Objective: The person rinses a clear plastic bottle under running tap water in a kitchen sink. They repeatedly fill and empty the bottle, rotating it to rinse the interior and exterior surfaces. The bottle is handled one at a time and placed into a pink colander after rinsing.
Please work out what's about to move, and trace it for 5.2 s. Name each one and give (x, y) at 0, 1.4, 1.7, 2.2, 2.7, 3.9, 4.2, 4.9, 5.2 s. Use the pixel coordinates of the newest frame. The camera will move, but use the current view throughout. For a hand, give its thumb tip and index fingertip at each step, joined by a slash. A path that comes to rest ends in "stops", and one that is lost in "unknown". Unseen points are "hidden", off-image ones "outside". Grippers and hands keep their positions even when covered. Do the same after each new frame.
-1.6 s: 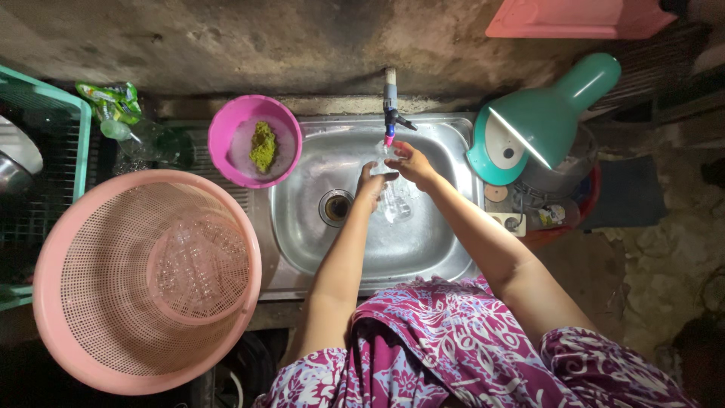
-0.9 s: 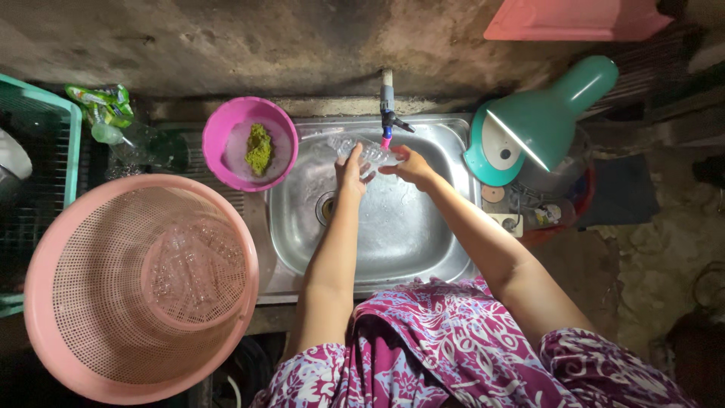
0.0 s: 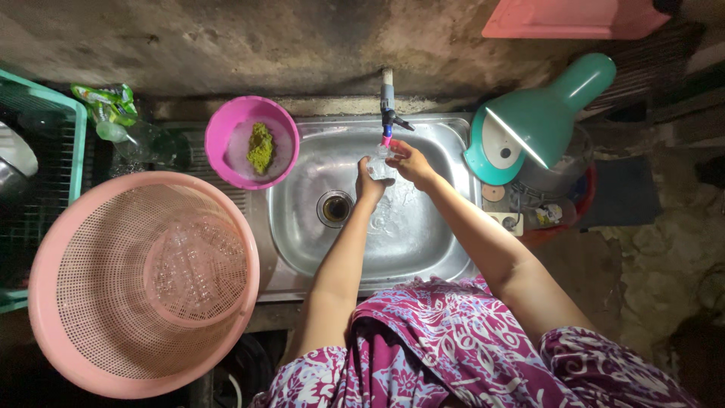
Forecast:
clear plastic bottle: (381, 165) (365, 182) (362, 182) (360, 174) (359, 180) (350, 169) (359, 179) (358, 159) (349, 164)
left hand: (394, 181)/(368, 159) (364, 187)/(349, 170) (325, 187)/(334, 179) (339, 170)/(320, 157) (331, 177)/(355, 175) (314, 174)/(333, 168) (323, 181)/(352, 176) (339, 164)/(319, 141) (305, 169)/(324, 164)
right hand: (387, 161)/(387, 143) (384, 168)/(386, 157) (395, 151)/(395, 149) (395, 161)/(386, 156) (370, 157)/(366, 133) (379, 140)/(382, 114) (374, 141)/(370, 120) (400, 138)/(390, 140) (382, 131)/(386, 113)

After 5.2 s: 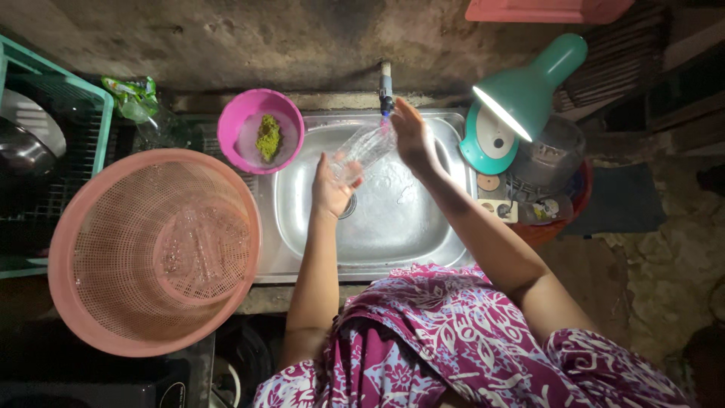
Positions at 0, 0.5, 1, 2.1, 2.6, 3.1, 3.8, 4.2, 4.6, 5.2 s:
left hand: (323, 155)/(342, 154) (341, 165)/(344, 155) (366, 148)/(339, 121) (345, 153)/(328, 133) (333, 148)/(323, 134) (334, 163)/(364, 162) (353, 153)/(335, 127) (324, 161)/(348, 162) (325, 158)/(343, 152) (343, 156)/(342, 141)
right hand: (395, 116)/(399, 101) (403, 118)/(403, 100) (408, 141)/(397, 134) (408, 123)/(401, 125) (409, 125)/(401, 126) (383, 118)/(385, 99) (408, 134)/(404, 133) (384, 122)/(393, 101) (400, 116)/(406, 103) (414, 143)/(410, 147)

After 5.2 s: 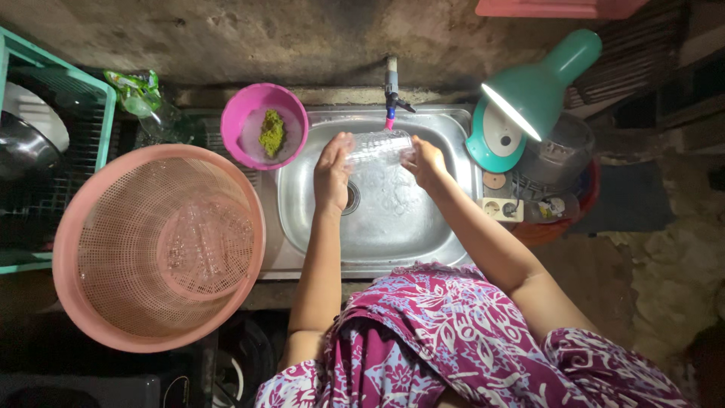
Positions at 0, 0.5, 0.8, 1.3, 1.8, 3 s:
clear plastic bottle: (377, 148) (371, 156) (376, 164) (376, 161) (390, 157) (391, 181)
left hand: (344, 153)/(342, 137) (340, 168)/(350, 162) (346, 164)/(341, 161) (377, 167)/(350, 154) (377, 166)/(364, 158) (389, 183)/(391, 183)
right hand: (415, 139)/(411, 143) (382, 130)/(395, 120) (410, 140)/(410, 139) (405, 156)/(400, 156) (417, 146)/(415, 150) (408, 150)/(422, 131)

